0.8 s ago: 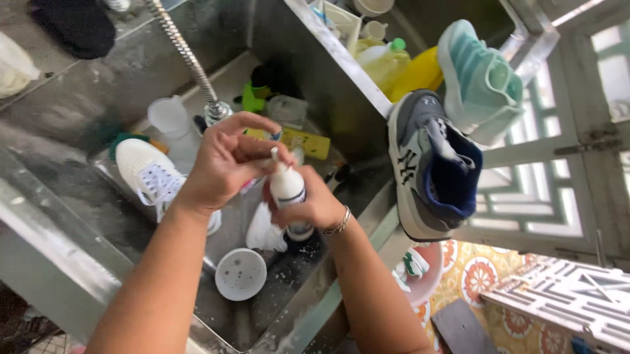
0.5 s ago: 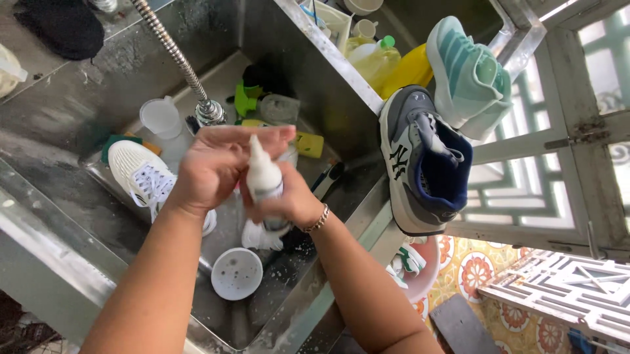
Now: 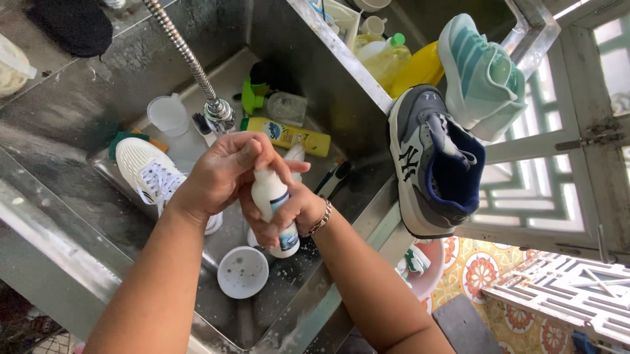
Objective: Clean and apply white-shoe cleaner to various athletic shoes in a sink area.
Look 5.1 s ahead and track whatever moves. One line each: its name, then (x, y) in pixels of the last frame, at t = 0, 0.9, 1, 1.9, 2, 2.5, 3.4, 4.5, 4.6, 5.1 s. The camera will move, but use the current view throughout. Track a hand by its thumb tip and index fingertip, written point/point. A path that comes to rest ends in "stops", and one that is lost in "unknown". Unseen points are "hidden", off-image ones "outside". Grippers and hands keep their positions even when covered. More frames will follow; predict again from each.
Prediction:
white squeeze bottle: (275, 212) (269, 184) (274, 186) (271, 145) (267, 149) (267, 149) (257, 165) (545, 88) (513, 89) (555, 69)
mint green striped sneaker: (475, 71) (475, 71) (475, 71) (475, 71) (475, 71) (475, 71) (475, 71) (475, 71) (475, 71) (507, 59)
small white nozzle cap: (254, 141) (243, 136) (242, 141) (262, 110) (260, 114) (290, 125) hidden (194, 138) stops
left hand: (254, 144)/(264, 165) (254, 136)/(274, 125) (256, 142)/(271, 132) (294, 151)/(286, 125) (295, 153)/(287, 138) (282, 160)/(262, 131) (237, 117)/(260, 109) (267, 140)/(273, 134) (292, 155)/(296, 148) (311, 169)/(313, 161)
right hand: (276, 229)/(259, 209) (254, 208)/(252, 186) (258, 211)/(254, 187) (249, 160)/(285, 120) (250, 167)/(282, 112) (279, 128)/(274, 129) (242, 198)/(243, 156) (504, 103)/(523, 87) (484, 113)/(503, 99) (508, 86)/(537, 67)

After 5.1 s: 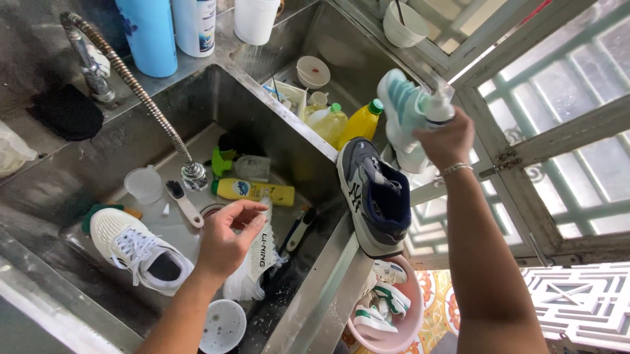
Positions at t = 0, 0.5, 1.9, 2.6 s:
white squeeze bottle: (440, 113) (338, 254) (326, 241) (320, 250)
mint green striped sneaker: (406, 110) (257, 180) (262, 293) (258, 295)
left hand: (263, 218)/(265, 211) (224, 205)/(260, 198) (244, 273)/(268, 289) (242, 274)/(271, 289)
right hand: (413, 129)/(429, 113) (304, 246)/(321, 233) (316, 246)/(331, 240) (317, 250)/(327, 244)

